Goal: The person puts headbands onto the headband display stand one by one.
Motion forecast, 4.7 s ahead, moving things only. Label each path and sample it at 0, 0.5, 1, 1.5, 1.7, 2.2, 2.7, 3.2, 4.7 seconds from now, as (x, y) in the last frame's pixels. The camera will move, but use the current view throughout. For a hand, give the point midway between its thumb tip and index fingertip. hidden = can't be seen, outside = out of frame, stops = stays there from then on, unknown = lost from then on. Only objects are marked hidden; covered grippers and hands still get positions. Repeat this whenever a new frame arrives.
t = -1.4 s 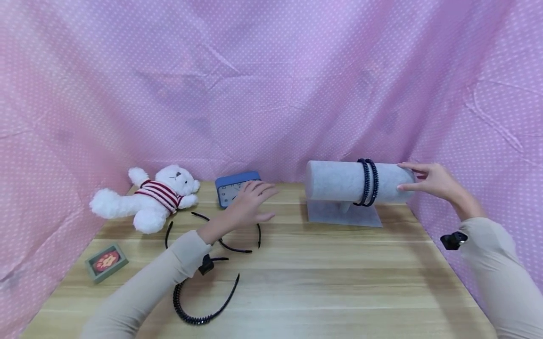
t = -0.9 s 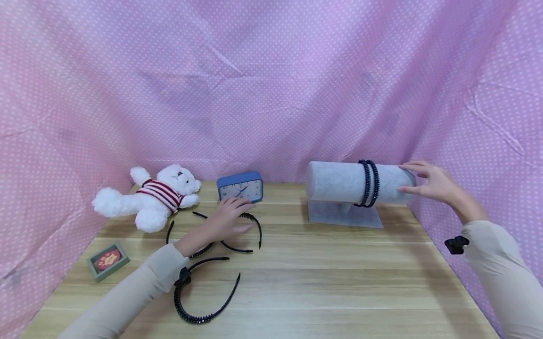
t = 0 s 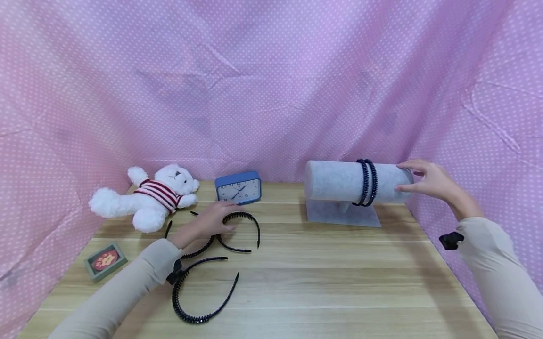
black toothed headband: (238, 232) (239, 230) (241, 233) (244, 232) (247, 229) (258, 220) (269, 211) (281, 201) (313, 185)
left hand: (237, 220) (231, 218) (237, 217) (241, 212) (245, 208) (257, 202) (264, 198) (277, 188) (312, 167)

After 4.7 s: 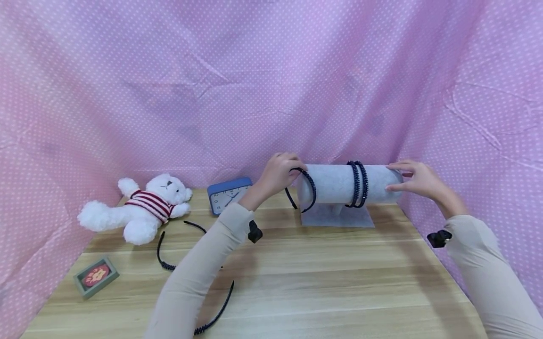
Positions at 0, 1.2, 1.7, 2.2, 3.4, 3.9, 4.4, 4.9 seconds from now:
black toothed headband: (302, 188) (306, 187) (304, 187) (305, 185) (309, 186) (310, 185) (312, 185) (317, 186)
left hand: (302, 170) (307, 169) (307, 169) (311, 167) (310, 174) (309, 171) (312, 173) (318, 177)

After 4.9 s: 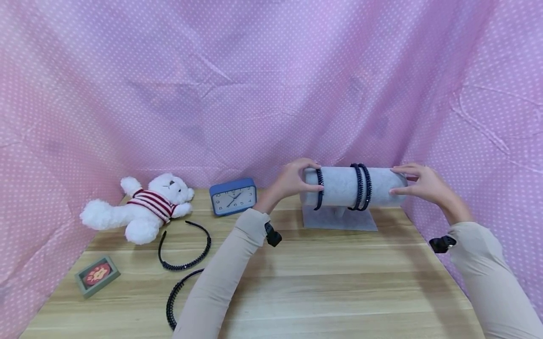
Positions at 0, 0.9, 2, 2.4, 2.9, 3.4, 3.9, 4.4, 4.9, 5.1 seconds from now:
black toothed headband: (320, 188) (335, 187) (348, 187) stops
left hand: (321, 179) (337, 182) (351, 184) (354, 183) (354, 183) (354, 184) (333, 187) (276, 206) (228, 251) (217, 259)

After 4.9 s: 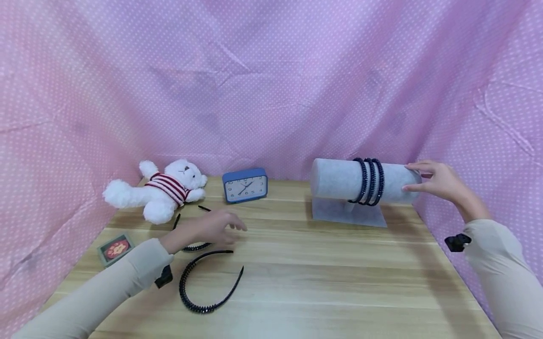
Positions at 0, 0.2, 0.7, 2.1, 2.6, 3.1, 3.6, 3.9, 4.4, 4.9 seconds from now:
black toothed headband: (210, 282) (210, 282) (216, 273) (235, 255) (240, 250) (252, 236) (250, 224) (249, 221) (252, 217) (255, 208)
left hand: (239, 238) (228, 245) (231, 245) (229, 281) (238, 271) (249, 252) (249, 227) (248, 221) (246, 208) (252, 198)

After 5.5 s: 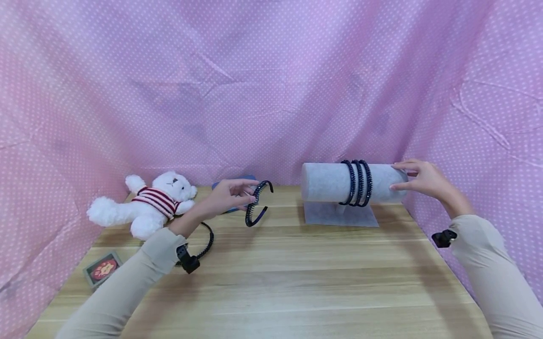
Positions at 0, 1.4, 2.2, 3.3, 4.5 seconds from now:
black toothed headband: (257, 202) (286, 181) (299, 180) (305, 183) (310, 185)
left hand: (255, 192) (286, 169) (300, 167) (309, 170) (313, 172)

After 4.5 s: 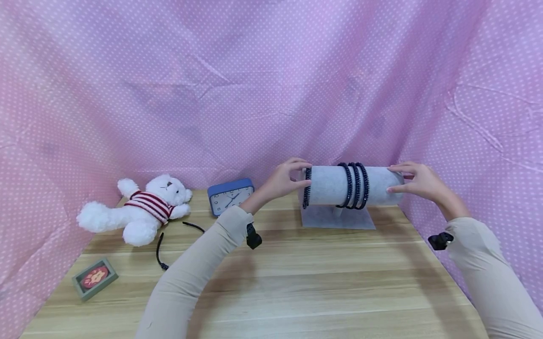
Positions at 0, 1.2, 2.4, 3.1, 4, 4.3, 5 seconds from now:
black toothed headband: (307, 187) (309, 187) (319, 188) (324, 188) (331, 188) (332, 188) (336, 187)
left hand: (310, 175) (312, 177) (323, 179) (328, 179) (336, 179) stops

